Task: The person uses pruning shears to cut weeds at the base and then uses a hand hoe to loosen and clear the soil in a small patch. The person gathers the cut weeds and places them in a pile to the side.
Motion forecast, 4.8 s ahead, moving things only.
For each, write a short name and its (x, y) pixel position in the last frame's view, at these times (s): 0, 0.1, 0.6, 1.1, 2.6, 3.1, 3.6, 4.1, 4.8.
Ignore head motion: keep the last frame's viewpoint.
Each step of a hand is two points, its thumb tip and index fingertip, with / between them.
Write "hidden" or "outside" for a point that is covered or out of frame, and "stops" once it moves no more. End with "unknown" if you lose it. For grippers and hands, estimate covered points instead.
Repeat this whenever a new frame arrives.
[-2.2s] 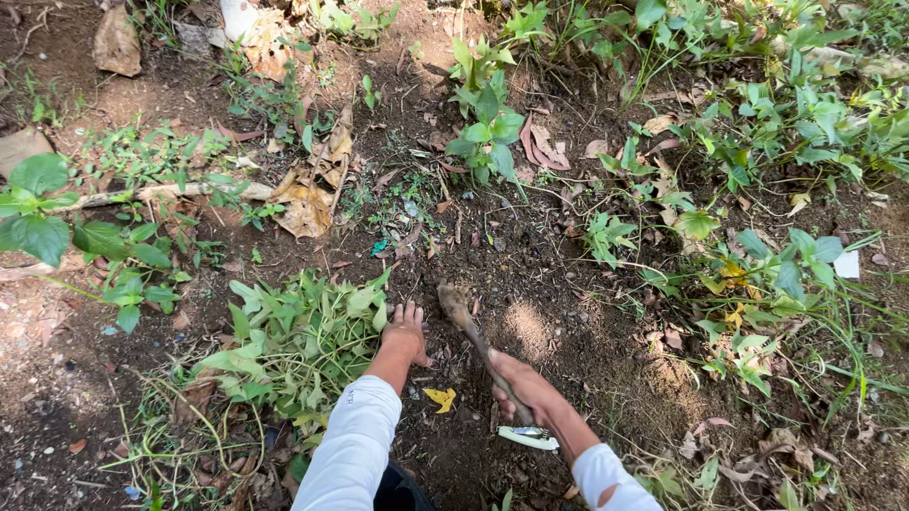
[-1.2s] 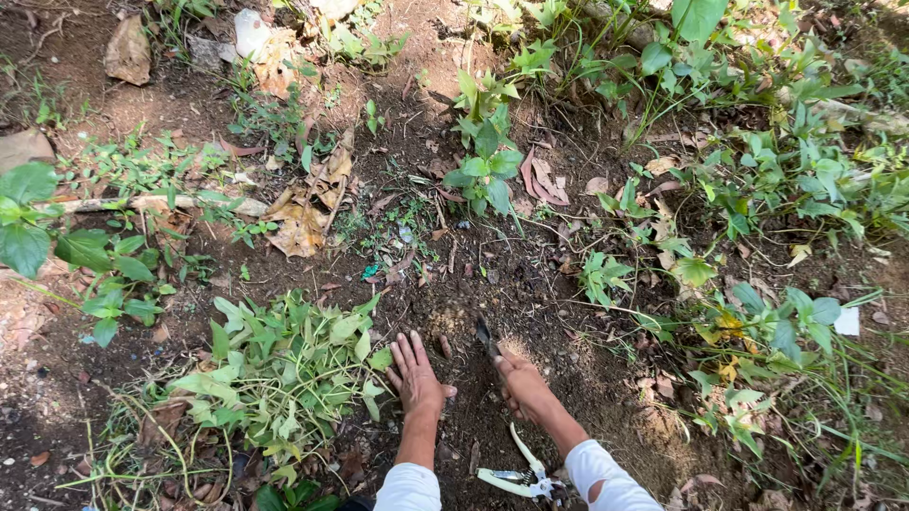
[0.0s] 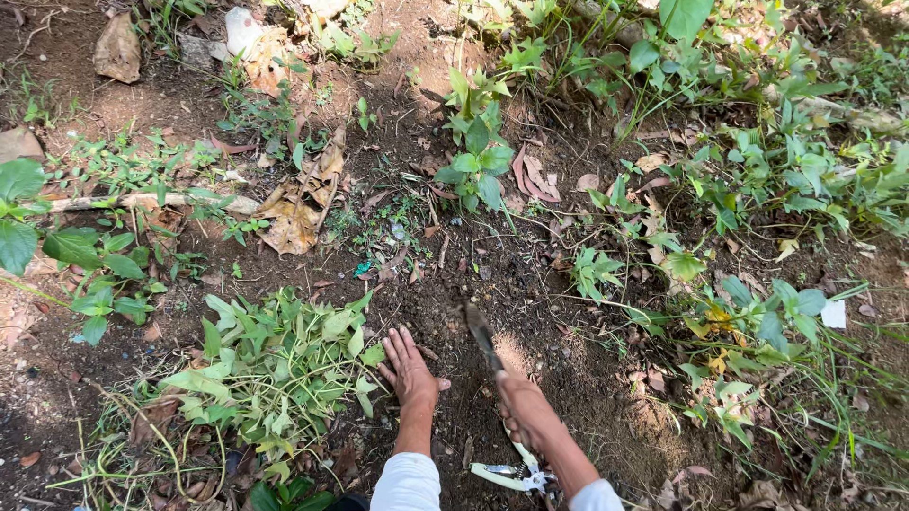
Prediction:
small hand hoe with metal blade and wooden handle: (494, 363) (506, 373) (489, 335) (488, 344) (503, 326) (497, 316) (477, 323) (489, 351) (527, 362)
right hand: (506, 374)/(499, 378) (517, 378)/(504, 390) (493, 342)/(491, 335) (496, 372)/(501, 349) (501, 342)/(515, 322) (503, 318)/(495, 325) (481, 350)/(489, 325) (494, 346)/(485, 355) (535, 356)/(526, 368)

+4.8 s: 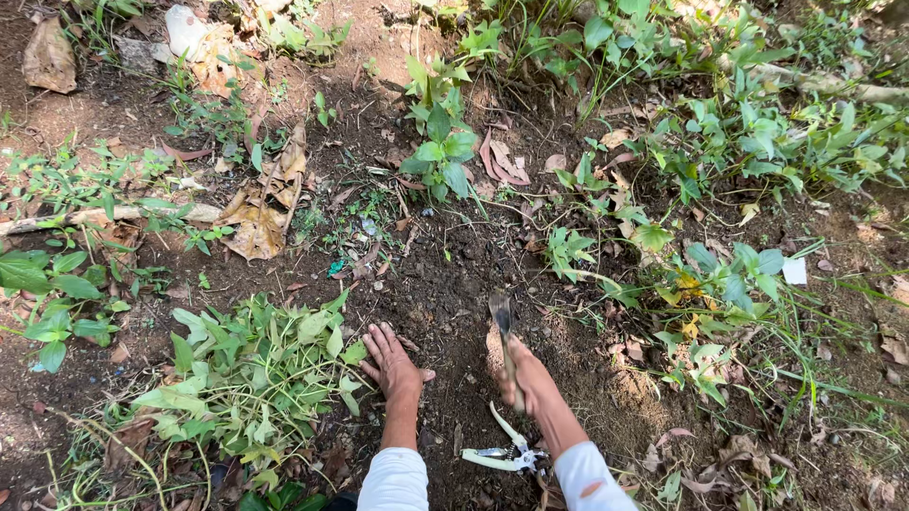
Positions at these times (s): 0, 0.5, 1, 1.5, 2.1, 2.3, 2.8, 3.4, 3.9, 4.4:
small hand hoe with metal blade and wooden handle: (507, 348) (498, 305) (490, 300) (514, 367) (509, 339) (519, 319) (530, 332) (553, 332) (598, 345) (583, 335)
right hand: (515, 341)/(507, 354) (497, 328)/(504, 302) (490, 308)/(491, 302) (524, 376)/(516, 368) (510, 348)/(520, 331) (521, 349)/(531, 323) (531, 336)/(528, 335) (567, 368)/(568, 341) (628, 364)/(610, 342) (602, 348)/(595, 337)

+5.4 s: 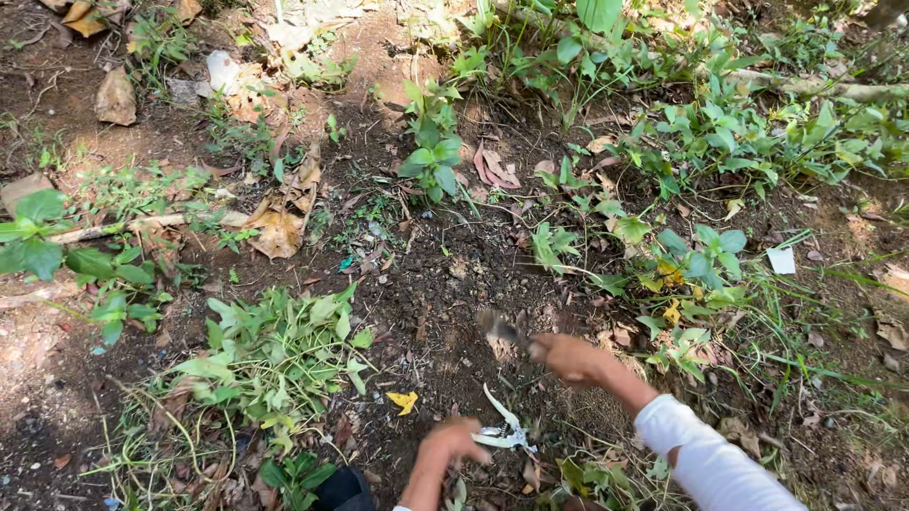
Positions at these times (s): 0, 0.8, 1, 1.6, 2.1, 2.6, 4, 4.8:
small hand hoe with metal blade and wooden handle: (523, 342) (486, 357) (499, 357) (488, 335) (465, 353) (481, 375) (459, 357) (456, 374)
left hand: (481, 462)/(481, 439) (449, 391)/(412, 359) (459, 393)/(417, 361) (460, 400)/(417, 358) (456, 399)/(417, 358) (456, 399)/(419, 357) (427, 377)/(424, 378) (438, 392)/(418, 381)
right hand: (532, 349)/(529, 352) (497, 366)/(489, 364) (501, 364)/(507, 354) (496, 337)/(489, 354) (464, 359)/(466, 351) (498, 392)/(489, 360) (481, 369)/(464, 350) (479, 392)/(462, 370)

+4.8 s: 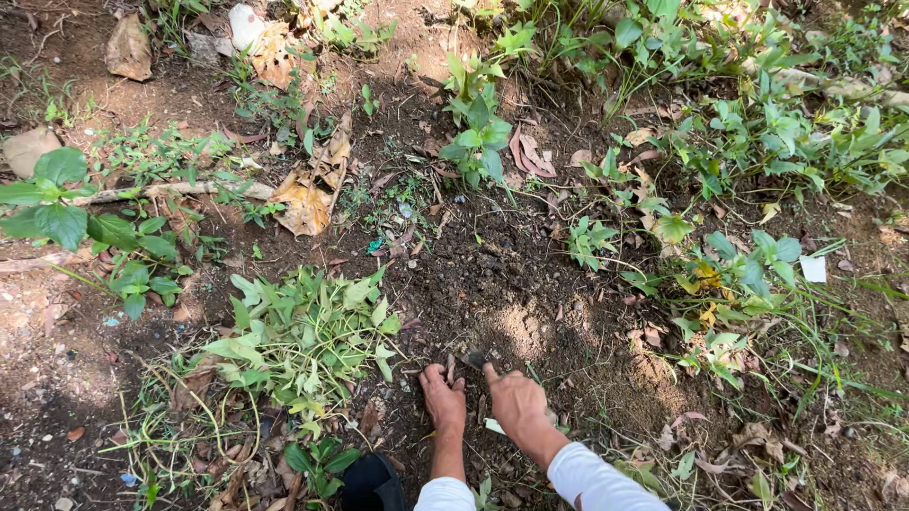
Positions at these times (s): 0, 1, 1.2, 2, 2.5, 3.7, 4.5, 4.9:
small hand hoe with metal blade and wooden handle: (484, 366) (498, 380) (488, 364) (495, 368) (509, 359) (529, 380) (553, 369) (544, 336)
left hand: (460, 382)/(441, 370) (465, 391)/(437, 367) (471, 388)/(442, 365) (474, 395)/(468, 365) (483, 395)/(467, 368) (494, 410)/(469, 363) stops
right hand: (508, 386)/(490, 362) (518, 410)/(501, 381) (495, 384)/(493, 359) (496, 372)/(491, 365) (514, 388)/(523, 361) (534, 378)/(524, 386) (558, 370)/(545, 377) (547, 334)/(541, 339)

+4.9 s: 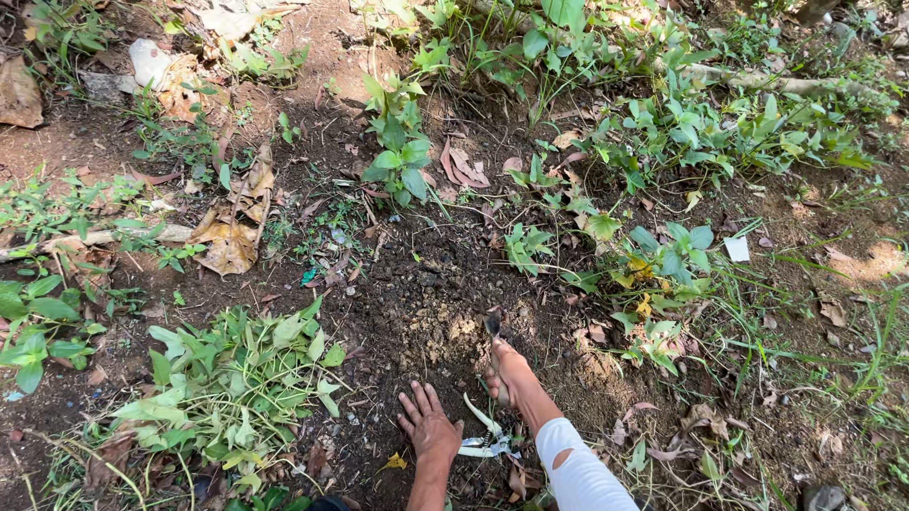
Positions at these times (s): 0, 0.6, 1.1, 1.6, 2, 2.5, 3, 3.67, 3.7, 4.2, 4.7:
small hand hoe with metal blade and wooden handle: (496, 345) (495, 337) (467, 286) (486, 305) (507, 339) (480, 329) (493, 301) (510, 347) (509, 346) (506, 329) (566, 338)
left hand: (461, 425)/(423, 384) (451, 383)/(437, 387) (460, 341)/(428, 283) (420, 295)/(416, 275) (476, 357)/(438, 300) (462, 336)/(447, 288) (433, 308)/(430, 294) (489, 362)/(477, 299) (490, 363)/(480, 300) (478, 333)/(471, 304) (464, 305)/(459, 307)
right hand: (498, 343)/(493, 348) (497, 342)/(492, 336) (469, 301)/(472, 285) (500, 319)/(493, 304) (506, 325)/(502, 335) (481, 327)/(473, 323) (505, 312)/(500, 296) (518, 351)/(513, 347) (515, 352)/(512, 341) (523, 352)/(514, 326) (579, 342)/(571, 335)

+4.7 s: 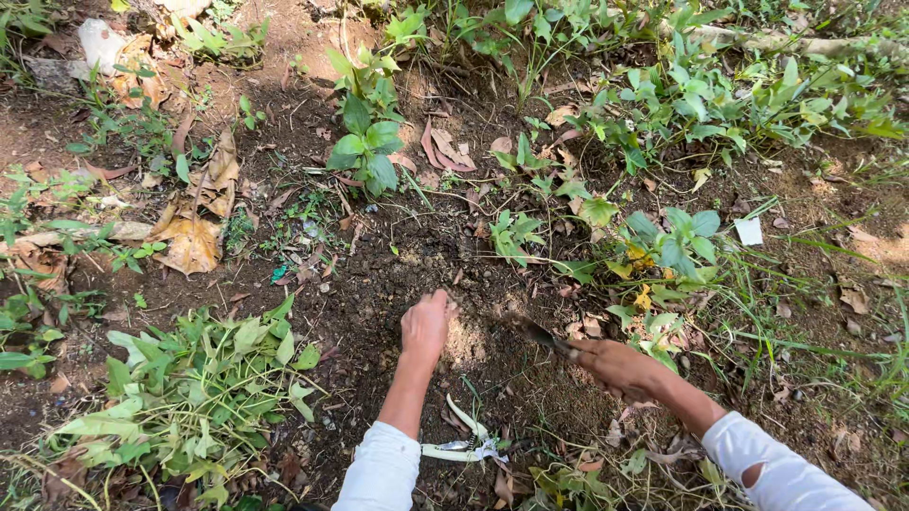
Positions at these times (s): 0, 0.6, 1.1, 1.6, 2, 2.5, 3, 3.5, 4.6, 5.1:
small hand hoe with metal blade and wooden handle: (560, 346) (546, 334) (531, 331) (552, 331) (556, 362) (538, 347) (528, 324) (579, 389) (585, 370) (564, 346)
left hand: (448, 309)/(443, 310) (510, 345)/(495, 280) (500, 326)/(495, 298) (466, 310)/(461, 306) (456, 312)/(474, 296) (487, 312)/(472, 268) (475, 319)/(482, 305) (475, 341)/(483, 314) (517, 361)/(499, 299) (525, 362)/(515, 298)
right hand: (574, 353)/(566, 342) (553, 337)/(549, 338) (540, 347)/(532, 322) (565, 345)/(558, 322) (560, 354)/(552, 360) (545, 356)/(544, 339) (551, 346)/(537, 316) (585, 387)/(574, 395) (584, 371)/(578, 366) (571, 361)/(568, 342)

